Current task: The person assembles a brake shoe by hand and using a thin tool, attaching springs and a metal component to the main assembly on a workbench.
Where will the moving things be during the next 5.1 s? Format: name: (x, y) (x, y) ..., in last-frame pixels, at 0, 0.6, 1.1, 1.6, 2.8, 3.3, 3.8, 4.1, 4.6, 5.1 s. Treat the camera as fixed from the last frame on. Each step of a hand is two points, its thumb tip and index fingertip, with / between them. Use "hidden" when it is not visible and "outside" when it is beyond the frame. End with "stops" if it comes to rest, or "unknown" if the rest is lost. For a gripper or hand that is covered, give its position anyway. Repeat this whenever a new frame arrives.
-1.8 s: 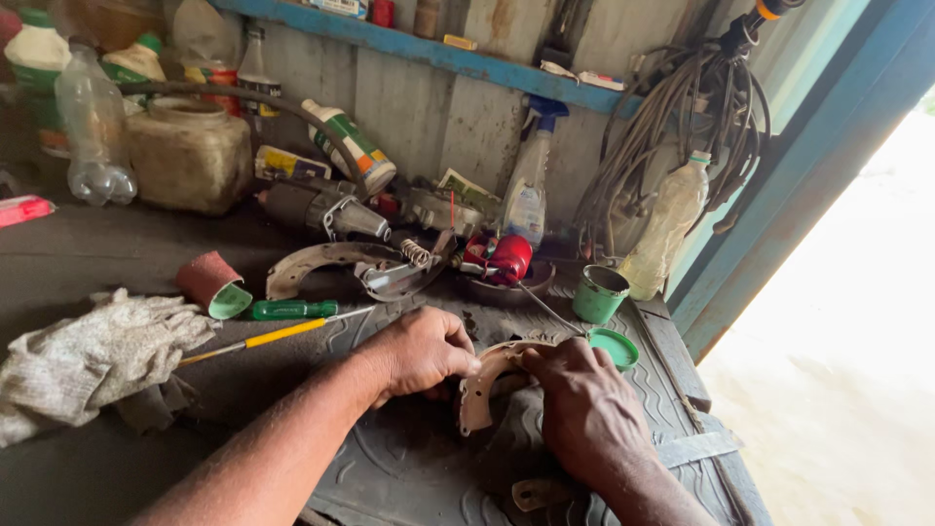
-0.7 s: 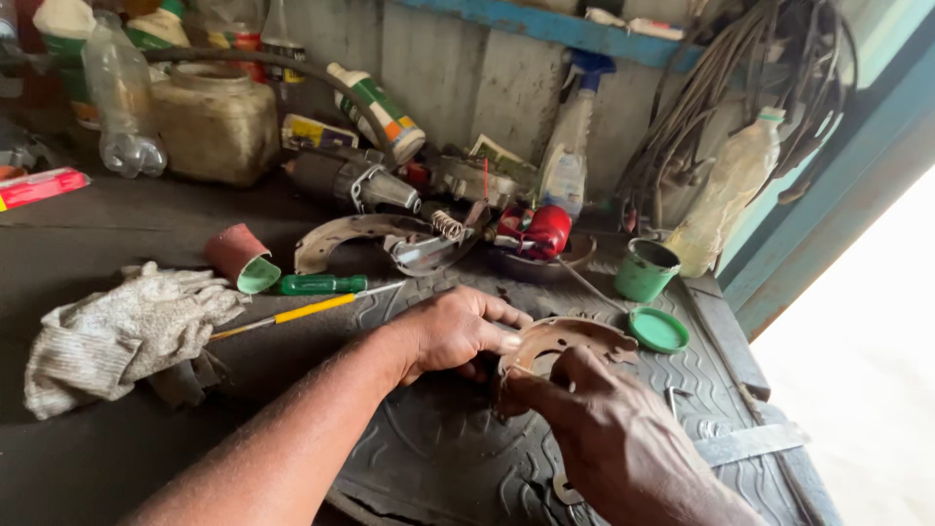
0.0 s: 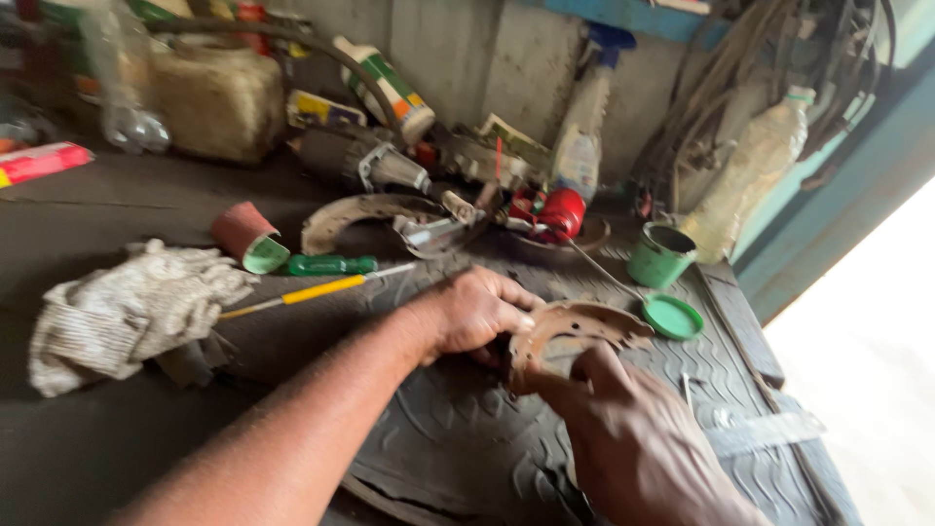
left hand: (535, 325)/(551, 319) (532, 324)/(552, 321) (535, 316)/(549, 312) (534, 322)/(537, 315) (533, 332)/(546, 326) (540, 338)/(549, 338) (543, 336)/(552, 334) (539, 332)/(550, 329) (539, 329)/(546, 334) (542, 334)/(544, 335)
right hand: (579, 422)/(523, 380) (587, 405)/(535, 377) (555, 396)/(518, 357) (552, 388)/(536, 357) (579, 362)/(566, 343) (577, 350)/(566, 329) (572, 368)/(560, 349) (572, 393)/(552, 369) (565, 358)/(550, 335) (597, 351)/(574, 332)

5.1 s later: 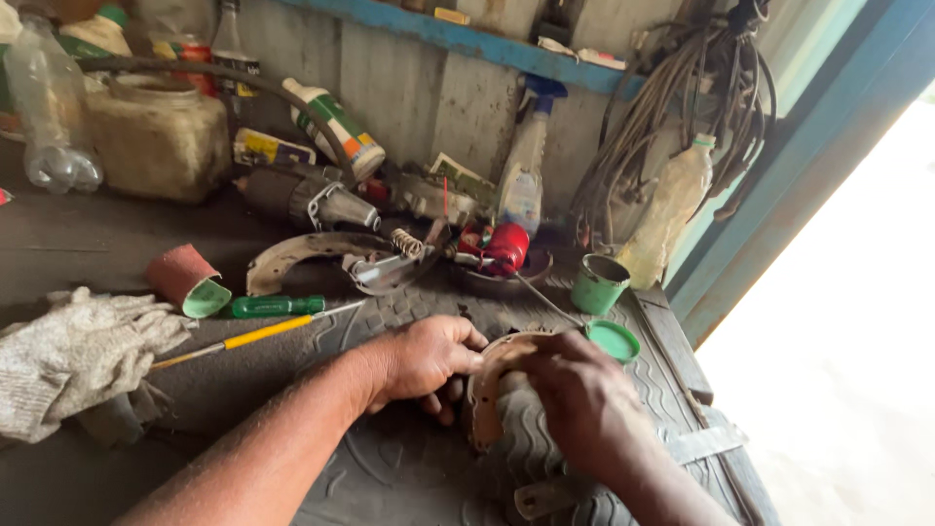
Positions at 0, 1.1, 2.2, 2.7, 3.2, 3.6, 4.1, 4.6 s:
rusty curved brake shoe: (491, 367) (501, 378) stops
small tan piece of sandpaper: hidden (536, 346) (517, 347) (515, 352) (508, 347) (551, 337) hidden hidden
left hand: (486, 366)/(490, 366) (492, 367)/(510, 367) (493, 360)/(511, 360) (496, 356)/(517, 355) (494, 357)/(518, 359) (490, 365)/(497, 371) stops
right hand: (537, 380)/(515, 363) (552, 359)/(542, 342) (533, 362)/(517, 346) (534, 369)/(515, 350) (535, 370)/(513, 351) (569, 345)/(564, 335) (539, 347)/(531, 340) (555, 340)/(549, 332)

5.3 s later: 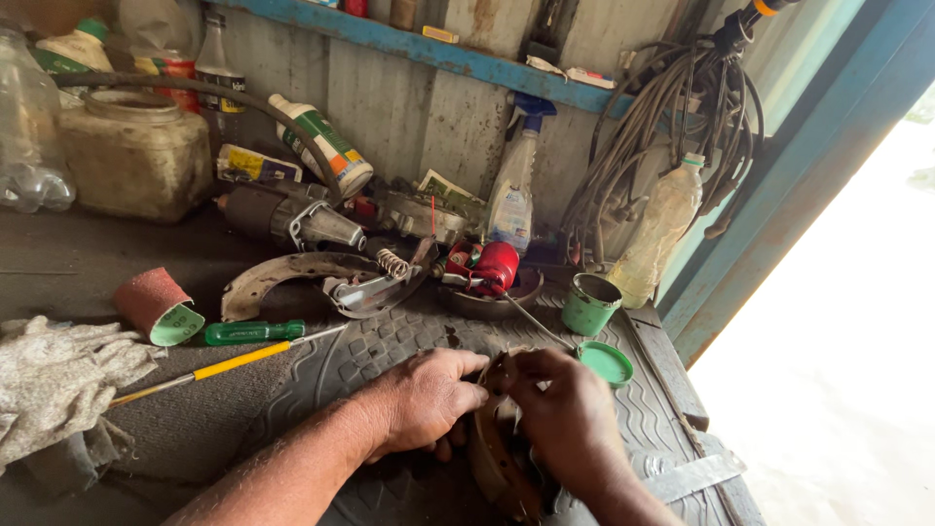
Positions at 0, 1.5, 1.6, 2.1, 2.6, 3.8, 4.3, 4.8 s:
rusty curved brake shoe: (492, 431) (503, 425) (504, 420) (504, 419) (511, 418) (501, 410) (497, 432) (498, 423)
small tan piece of sandpaper: (500, 383) (510, 376) (524, 368) (531, 364) (524, 359) (517, 444) (504, 423) (509, 459)
left hand: (486, 398)/(501, 397) (506, 408)/(515, 402) (501, 399)/(517, 396) (498, 398)/(516, 398) (508, 401)/(518, 400) (492, 390)/(513, 398) (497, 391)/(515, 401) (491, 397)/(512, 406)
right hand: (508, 373)/(511, 358) (515, 386)/(518, 359) (529, 374)/(525, 352) (531, 363)/(535, 355) (525, 366)/(528, 355) (525, 439)/(529, 418) (519, 425)/(518, 409) (533, 460)/(531, 436)

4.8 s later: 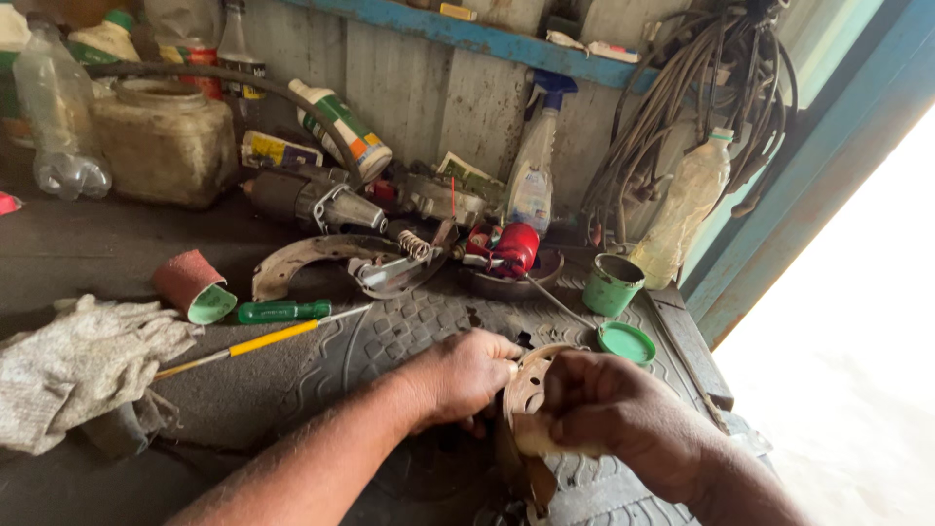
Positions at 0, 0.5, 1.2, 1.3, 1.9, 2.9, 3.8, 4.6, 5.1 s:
rusty curved brake shoe: (522, 400) (514, 410) (496, 342) (495, 334) (471, 341) (470, 334) (476, 340) (479, 337) (476, 346)
small tan piece of sandpaper: (535, 434) (520, 418) (502, 376) (503, 371) (485, 359) (517, 396) (562, 411) (537, 406) (496, 346)
left hand: (515, 375)/(535, 383) (514, 370)/(531, 388) (492, 316)/(481, 319) (488, 311)/(476, 315) (472, 315)/(472, 318) (474, 308)/(474, 307) (484, 307)/(473, 309) (483, 298)/(471, 314) (482, 303)/(469, 320)
right hand: (558, 435)/(556, 412) (536, 433)/(534, 415) (509, 365)/(512, 358) (504, 370)/(513, 366) (488, 359)/(490, 363) (503, 389)/(496, 375) (553, 400)/(533, 389) (510, 389)/(504, 383) (488, 340)/(500, 345)

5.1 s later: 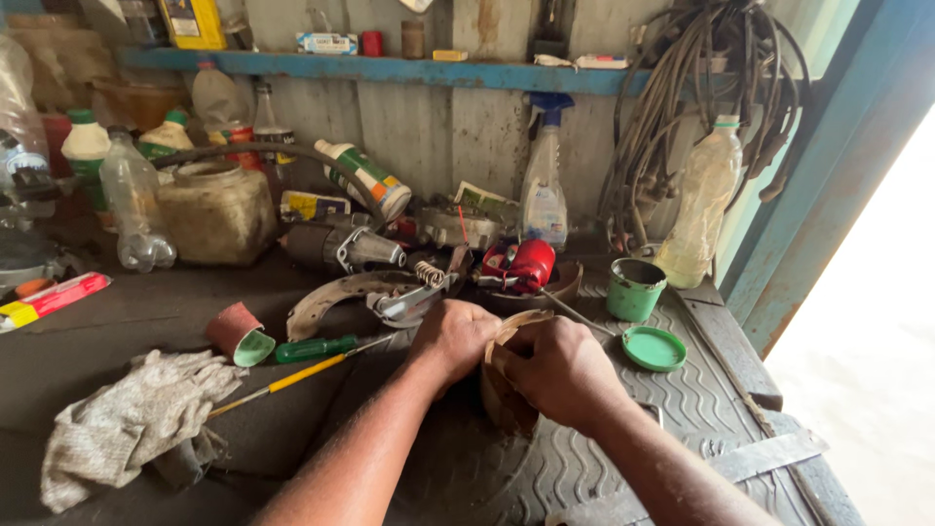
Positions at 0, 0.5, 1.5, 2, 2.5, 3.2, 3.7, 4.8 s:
rusty curved brake shoe: (497, 365) (499, 364) (499, 365) (498, 366) (495, 363) (492, 363) (473, 352) (479, 351)
small tan piece of sandpaper: (507, 362) (517, 369) (513, 388) (515, 396) (502, 383) (501, 387) hidden hidden
dirty white knit work gloves: (131, 419) (131, 419) (131, 419) (131, 419) (131, 419) (174, 427) (136, 435) (136, 435)
left hand: (497, 324)/(489, 341) (499, 324)/(497, 335) (502, 326)/(497, 340) (499, 332)/(491, 349) (299, 320)/(285, 289) (166, 363)/(148, 407) (235, 392)/(226, 399) (304, 391)/(302, 405)
right hand: (498, 357)/(513, 362) (514, 349)/(516, 349) (503, 367)/(520, 360) (506, 382)/(523, 371) (502, 371)/(511, 359) (504, 375)/(514, 363) (476, 366)/(498, 353) (478, 359)/(497, 352)

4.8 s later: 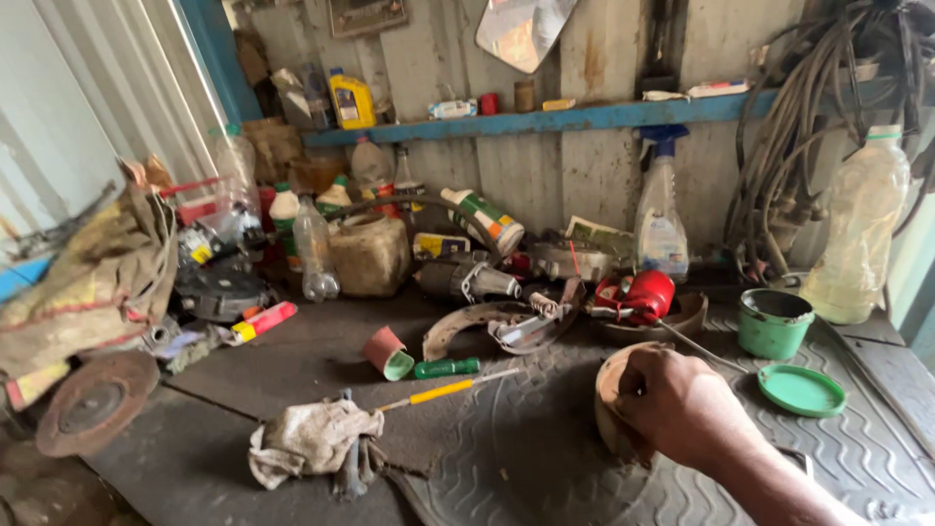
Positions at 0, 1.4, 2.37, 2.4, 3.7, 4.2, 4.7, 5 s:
rusty curved brake shoe: (614, 389) (641, 397) (661, 439) (661, 438) (665, 448) stops
small tan piece of sandpaper: hidden (724, 383) (733, 403) (734, 403) (744, 420) (749, 421) (750, 442) (754, 433)
left hand: (457, 413)/(454, 427) (628, 364)/(626, 366) (655, 402)/(654, 399) (655, 401)/(655, 399) (661, 405)/(659, 406) (658, 405)/(653, 407) (662, 403)/(662, 405) (664, 408)/(665, 407)
right hand: (613, 397)/(633, 391) (709, 348)/(715, 355) (729, 379)/(746, 379) (728, 381)/(746, 381) (734, 385)/(753, 386) (742, 389)/(752, 388) (735, 400)/(747, 398) (732, 393)/(738, 388)

